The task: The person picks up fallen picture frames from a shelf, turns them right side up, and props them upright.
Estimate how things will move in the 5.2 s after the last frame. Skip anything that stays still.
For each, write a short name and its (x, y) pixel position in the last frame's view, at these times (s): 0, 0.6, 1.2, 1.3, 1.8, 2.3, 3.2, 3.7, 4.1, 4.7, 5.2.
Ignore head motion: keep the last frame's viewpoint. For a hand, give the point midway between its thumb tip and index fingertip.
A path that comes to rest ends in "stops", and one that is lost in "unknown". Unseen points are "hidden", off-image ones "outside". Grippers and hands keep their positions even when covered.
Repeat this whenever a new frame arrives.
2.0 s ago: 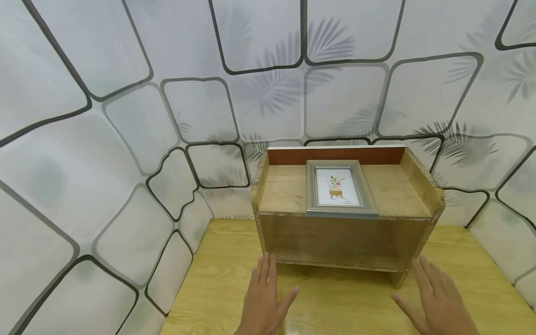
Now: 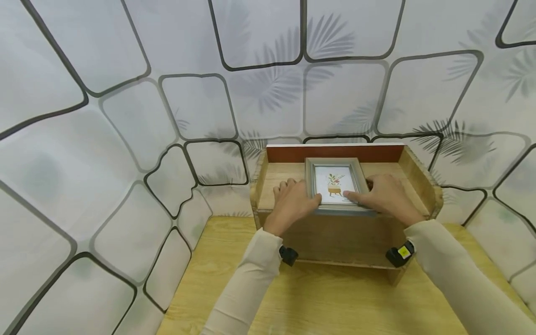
gray picture frame with plant print: (337, 185) (336, 181) (337, 166) (338, 161) (343, 151) (346, 152) (345, 154) (346, 153) (347, 152) (343, 151) (341, 150)
left hand: (314, 198) (312, 193) (313, 175) (314, 172) (317, 160) (319, 163) (315, 159) (315, 160) (316, 164) (321, 170) (327, 172)
right hand: (354, 192) (350, 184) (357, 166) (358, 164) (365, 154) (367, 155) (358, 114) (328, 121) (328, 123) (328, 127) (330, 129)

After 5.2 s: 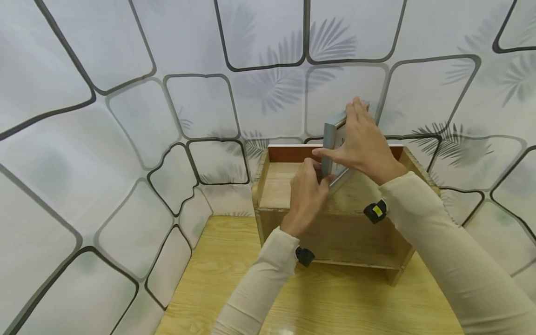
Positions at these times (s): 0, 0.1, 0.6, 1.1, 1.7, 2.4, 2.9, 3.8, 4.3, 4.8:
gray picture frame with plant print: (342, 150) (341, 150) (341, 147) (342, 147) (344, 149) (344, 148) (336, 149) (327, 152) stops
left hand: (328, 172) (329, 172) (335, 174) (340, 175) (331, 170) (331, 173) (316, 172) (304, 173) (303, 172) (319, 169)
right hand: (332, 129) (332, 129) (333, 130) (334, 129) (335, 129) (336, 129) (324, 130) (310, 131) (306, 131) (315, 92)

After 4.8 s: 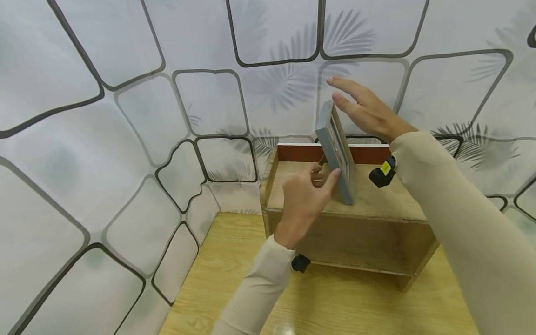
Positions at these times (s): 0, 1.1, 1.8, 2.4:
gray picture frame with plant print: (337, 152) (340, 153) (347, 150) (356, 150)
left hand: (331, 171) (339, 178) (333, 174) (330, 167)
right hand: (329, 89) (333, 105) (349, 105) (364, 105)

